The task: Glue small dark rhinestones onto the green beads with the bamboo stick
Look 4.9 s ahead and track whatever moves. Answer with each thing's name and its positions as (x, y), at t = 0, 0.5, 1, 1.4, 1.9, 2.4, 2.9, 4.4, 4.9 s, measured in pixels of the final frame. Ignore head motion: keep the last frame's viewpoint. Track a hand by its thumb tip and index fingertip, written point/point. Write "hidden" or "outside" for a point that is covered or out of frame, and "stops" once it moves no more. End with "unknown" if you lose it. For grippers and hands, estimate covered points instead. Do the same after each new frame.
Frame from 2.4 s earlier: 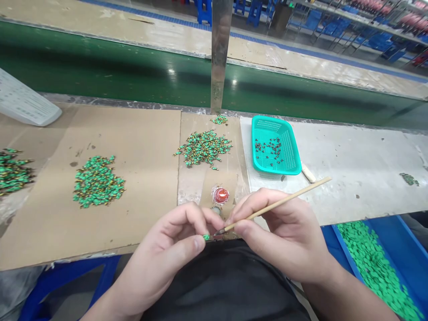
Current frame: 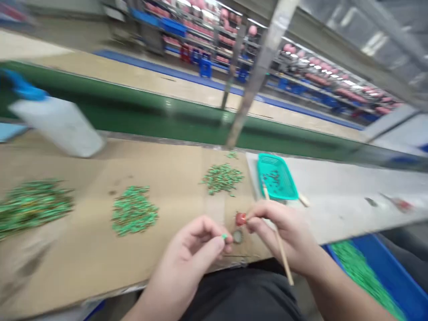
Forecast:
thin bamboo stick with brush tip: (278, 236) (276, 249) (281, 251) (288, 248) (310, 240) (323, 240) (325, 235) hidden (270, 241)
small green bead: (225, 237) (237, 240) (241, 241) (253, 237) (272, 234) (290, 231) (297, 227) hidden hidden
small knife with white handle: (303, 200) (303, 200) (303, 200) (303, 200) (303, 200) (303, 200) (303, 200) (281, 201) (233, 227)
tiny dark rhinestone: (245, 219) (240, 239) (244, 239) (259, 236) (277, 233) hidden hidden hidden hidden
left hand: (234, 233)/(228, 247) (237, 238)/(229, 253) (243, 241)/(235, 257) (251, 235)/(249, 253) (271, 232)/(263, 248) (290, 227)/(279, 244) (299, 224)/(288, 239) (275, 206)/(263, 197) (224, 227)/(217, 226)
right hand: (252, 222)/(253, 233) (238, 236)/(245, 246) (243, 239)/(250, 250) (256, 238)/(260, 247) (278, 234)/(279, 239) (298, 231)/(297, 240) (304, 227)/(305, 236) (286, 218)/(295, 227) (250, 234)/(257, 249)

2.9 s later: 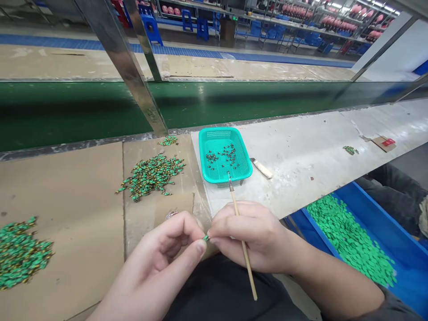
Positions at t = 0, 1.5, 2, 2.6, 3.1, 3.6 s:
thin bamboo stick with brush tip: (242, 239) hidden (132, 295) (119, 308) (10, 302) outside
small knife with white handle: (262, 169) (171, 216) (53, 305) outside outside outside
left hand: (210, 233)/(198, 256) (168, 222)/(166, 206) (38, 306)/(52, 295) outside outside outside
right hand: (212, 238)/(211, 252) (179, 238)/(193, 247) (100, 294)/outside (77, 315)/outside outside outside

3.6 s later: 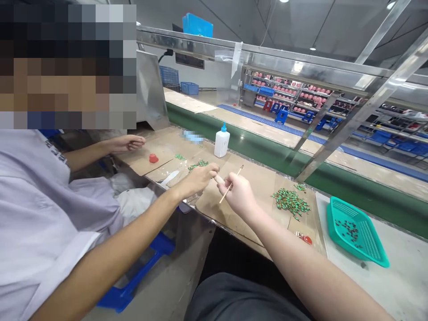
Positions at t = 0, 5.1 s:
left hand: (221, 179)/(221, 170) (245, 178)/(240, 177)

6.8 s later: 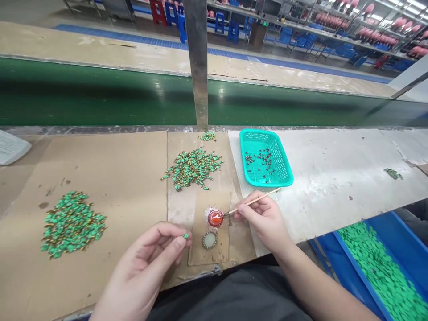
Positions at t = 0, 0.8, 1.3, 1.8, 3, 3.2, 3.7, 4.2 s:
thin bamboo stick with brush tip: (253, 201) (258, 204) (265, 220) (265, 222) (290, 234) stops
small green bead: (187, 235) (191, 234) (208, 243) (209, 247) (210, 253) (211, 251) (210, 254) (209, 255)
left hand: (186, 237)/(181, 241) (193, 231)/(185, 234) (211, 236)/(202, 242) (212, 240)/(202, 245) (209, 247)/(197, 254) (211, 245)/(199, 252) (210, 246)/(196, 254) (215, 246)/(195, 253)
right hand: (238, 204)/(242, 208) (242, 207)/(248, 211) (242, 225)/(252, 227) (240, 228)/(251, 231) (236, 252)/(241, 248) (234, 253)/(239, 252) (237, 254)/(244, 250) (237, 255)/(244, 251)

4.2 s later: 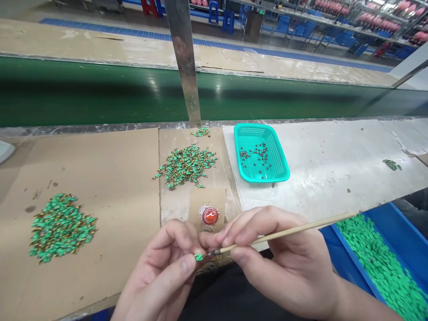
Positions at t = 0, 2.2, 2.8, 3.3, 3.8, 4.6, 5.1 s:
thin bamboo stick with brush tip: (282, 234) (276, 194) (274, 246) (267, 251) (260, 256) (261, 261) (258, 257)
small green bead: (199, 257) hidden (211, 253) (214, 251) (211, 251) (210, 256) (209, 255)
right hand: (227, 256)/(232, 254) (238, 191)/(238, 195) (225, 247)/(225, 256) (221, 251)/(219, 265) (221, 254)/(214, 264) (218, 255)/(212, 269) (216, 256)/(212, 269)

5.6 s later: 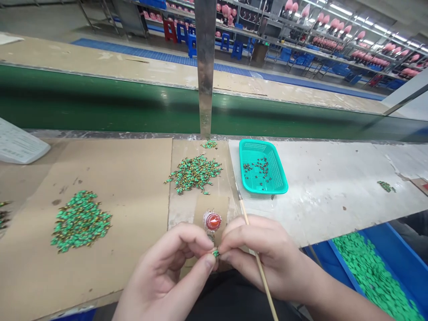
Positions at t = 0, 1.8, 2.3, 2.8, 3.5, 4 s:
thin bamboo stick with brush tip: (256, 254) (291, 211) (271, 207) (258, 203) (248, 203) (249, 204)
left hand: (222, 249)/(209, 256) (99, 210)/(101, 219) unknown
right hand: (220, 256)/(219, 265) (273, 190)/(257, 206) (250, 207)/(243, 211) (242, 210)/(238, 211) (232, 207)/(235, 212) (231, 209)/(234, 211)

